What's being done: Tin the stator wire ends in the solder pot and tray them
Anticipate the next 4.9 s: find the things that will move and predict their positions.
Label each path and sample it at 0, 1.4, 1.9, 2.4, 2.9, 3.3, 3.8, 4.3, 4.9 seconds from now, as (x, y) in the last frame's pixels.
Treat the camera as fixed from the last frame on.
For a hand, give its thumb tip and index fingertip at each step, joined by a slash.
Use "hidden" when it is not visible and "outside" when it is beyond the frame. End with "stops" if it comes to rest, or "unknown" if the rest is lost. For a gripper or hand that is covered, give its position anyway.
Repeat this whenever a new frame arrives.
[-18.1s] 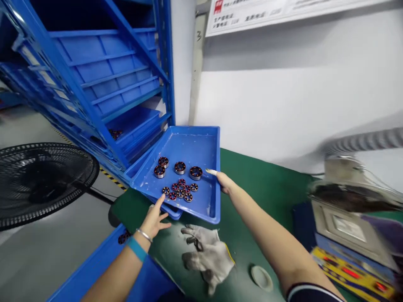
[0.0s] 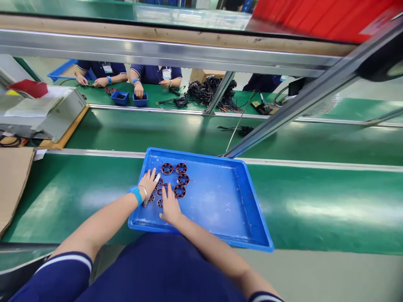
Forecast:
bunch of small wound stators: (153, 189) (152, 199) (167, 195) (167, 196) (159, 189) (100, 164) (85, 154) (100, 138) (119, 141)
bunch of small wound stators: (162, 194) (161, 205) (181, 208) (178, 207) (169, 207) (116, 185) (117, 174) (111, 136) (103, 108)
left hand: (147, 208)/(160, 175) (163, 215)/(159, 196) (171, 210)/(171, 200) (171, 208)/(172, 201) (161, 186)/(159, 181) (104, 158)/(107, 161) (89, 148)/(90, 152) (94, 129)/(103, 134) (117, 137)/(125, 139)
right hand: (161, 216)/(163, 188) (167, 209)/(162, 195) (183, 212)/(181, 199) (182, 213)/(180, 199) (174, 204)/(178, 193) (127, 184)/(135, 174) (122, 178)/(132, 172) (127, 144)/(135, 141) (106, 111)/(109, 106)

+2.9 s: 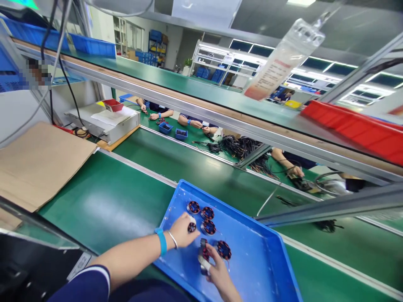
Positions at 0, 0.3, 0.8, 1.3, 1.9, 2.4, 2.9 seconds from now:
bunch of small wound stators: (191, 226) (143, 177) (133, 163) (147, 154) (158, 162) (161, 163) (153, 158)
bunch of small wound stators: (205, 254) (172, 208) (159, 193) (164, 159) (153, 130) (152, 128) (150, 127)
left hand: (195, 224)/(193, 218) (149, 174)/(149, 176) (138, 160)/(137, 163) (147, 146)/(149, 151) (159, 158)/(163, 162) (157, 161)/(163, 165) (153, 154)/(156, 158)
right hand: (201, 252)/(203, 240) (169, 208)/(171, 200) (155, 198)/(162, 195) (169, 168)/(173, 168) (153, 133)/(156, 129) unknown

